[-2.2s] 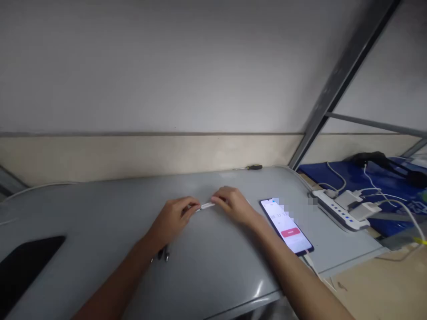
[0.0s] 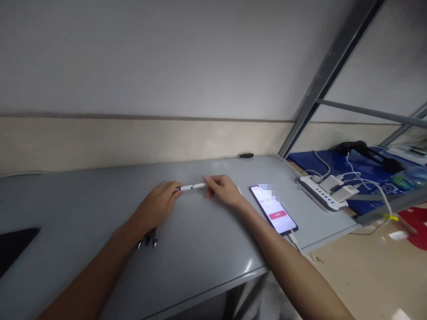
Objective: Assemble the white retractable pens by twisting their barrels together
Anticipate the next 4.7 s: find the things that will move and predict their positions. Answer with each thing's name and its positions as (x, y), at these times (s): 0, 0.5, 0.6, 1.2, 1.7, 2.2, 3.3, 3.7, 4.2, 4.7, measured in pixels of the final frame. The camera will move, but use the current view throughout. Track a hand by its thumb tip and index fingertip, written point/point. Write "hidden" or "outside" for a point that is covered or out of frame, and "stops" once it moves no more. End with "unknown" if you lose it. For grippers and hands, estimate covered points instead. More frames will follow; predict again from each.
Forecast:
white retractable pen: (187, 188) (189, 187) (188, 187) (189, 188) (190, 190) (193, 194) (195, 192) (198, 185) (203, 182) (195, 190)
right hand: (204, 181)/(206, 192) (203, 185)/(202, 187) (202, 187)/(201, 182) (202, 189)/(200, 186) (203, 191)/(200, 189) (204, 195)/(198, 194) (204, 194)/(202, 192) (210, 189)/(206, 186) (217, 184)/(211, 182) (205, 192)/(199, 190)

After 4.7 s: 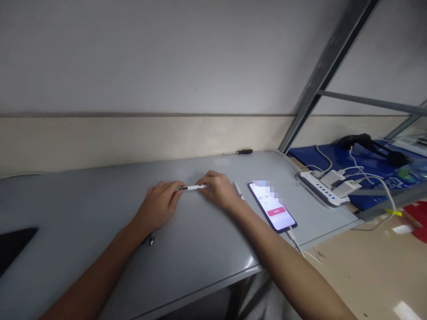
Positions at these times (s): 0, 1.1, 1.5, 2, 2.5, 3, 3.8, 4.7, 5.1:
white retractable pen: (191, 188) (185, 186) (187, 185) (184, 186) (186, 186) (185, 188) (222, 178) (227, 178) (228, 179)
left hand: (181, 190)/(186, 189) (179, 190)/(181, 191) (180, 190)/(182, 191) (178, 189)/(182, 191) (180, 190)/(184, 190) (178, 189)/(177, 197) (179, 191)/(180, 190) (166, 191)/(166, 190) (165, 192)/(166, 191)
right hand: (202, 189)/(196, 187) (198, 186)/(200, 187) (200, 178)/(206, 191) (197, 188)/(200, 182) (199, 180)/(207, 194) (196, 185)/(204, 197) (218, 160)/(218, 155) (224, 158)/(225, 155) (223, 164)/(219, 169)

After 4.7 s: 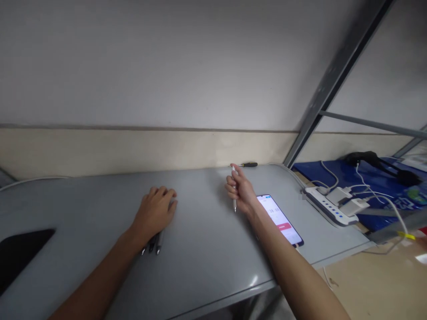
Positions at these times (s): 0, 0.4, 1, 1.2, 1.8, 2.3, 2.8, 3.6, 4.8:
white retractable pen: (159, 243) (159, 243) (159, 243) (159, 243) (159, 243) (163, 233) (166, 230) (203, 194) (201, 195)
left hand: (174, 200)/(175, 199) (174, 201)/(174, 200) (175, 202)/(174, 200) (175, 201)/(175, 200) (175, 202)/(174, 199) (174, 203)/(175, 202) (177, 206)/(179, 202) (196, 201)/(196, 198) (187, 200)/(189, 207)
right hand: (232, 170)/(233, 168) (230, 176)/(226, 181) (237, 200)/(231, 191) (238, 201)/(230, 192) (238, 200)/(230, 191) (239, 197)/(234, 192) (238, 197)/(234, 193) (217, 188)/(217, 191) (212, 196)/(210, 189)

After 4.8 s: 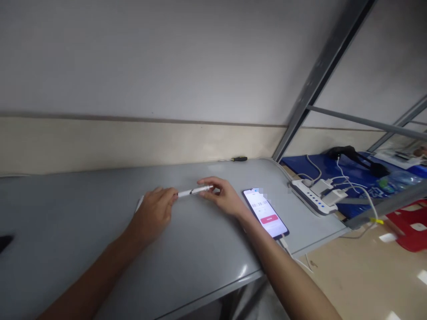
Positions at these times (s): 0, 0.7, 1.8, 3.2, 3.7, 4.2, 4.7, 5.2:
white retractable pen: (186, 193) (187, 194) (189, 196) (198, 190) (197, 191) (195, 190) (192, 192) (189, 196)
left hand: (173, 198)/(176, 205) (179, 199)/(181, 201) (180, 199)/(183, 202) (174, 196)/(181, 192) (176, 197)/(182, 194) (173, 196)/(180, 193) (175, 198)/(181, 194) (181, 201)/(183, 202)
right hand: (200, 193)/(198, 186) (202, 192)/(203, 197) (204, 196)/(202, 196) (214, 193)/(210, 190) (213, 191)/(209, 190) (212, 191)/(207, 188) (204, 193)/(200, 190) (198, 198)/(197, 196)

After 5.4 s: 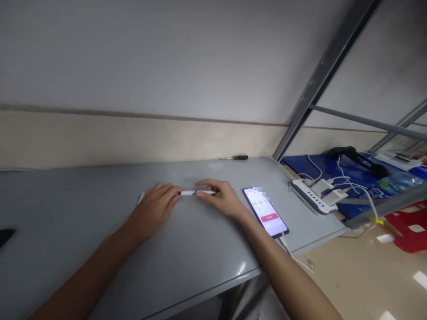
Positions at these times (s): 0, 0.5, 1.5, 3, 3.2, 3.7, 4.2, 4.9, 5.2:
white retractable pen: (189, 193) (187, 191) (186, 191) (183, 194) (179, 196) (215, 196) (218, 195) (222, 193) (222, 193)
left hand: (180, 195)/(183, 196) (179, 195)/(182, 195) (179, 195)/(182, 197) (170, 194)/(172, 200) (165, 195)/(168, 203) (167, 192)/(169, 188) (156, 195)/(159, 195) (153, 198)/(156, 189) (151, 198)/(155, 191)
right hand: (198, 193)/(196, 188) (203, 188)/(204, 196) (201, 192)/(205, 194) (198, 191)/(197, 202) (191, 196)/(191, 205) (215, 171)/(209, 172) (218, 170)/(217, 168) (222, 169)/(222, 167) (221, 168)/(220, 167)

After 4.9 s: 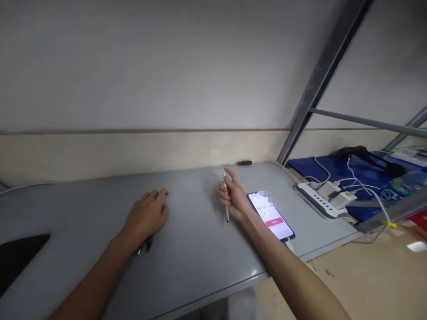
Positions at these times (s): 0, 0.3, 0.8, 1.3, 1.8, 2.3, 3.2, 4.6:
black retractable pen: (149, 243) (149, 243) (162, 231) (164, 227) (164, 226) (192, 207) (193, 198) (196, 204)
left hand: (163, 205)/(166, 197) (162, 205)/(165, 198) (166, 206)/(168, 201) (170, 204)/(172, 203) (175, 204)/(180, 198) (195, 208)/(195, 200) (178, 199)/(179, 206) (188, 205)/(189, 209)
right hand: (225, 176)/(226, 174) (224, 175)/(223, 174) (224, 192)/(224, 190) (229, 200)/(224, 191) (228, 198)/(224, 184) (204, 199)/(200, 200) (202, 200)/(200, 200) (205, 206)/(203, 201)

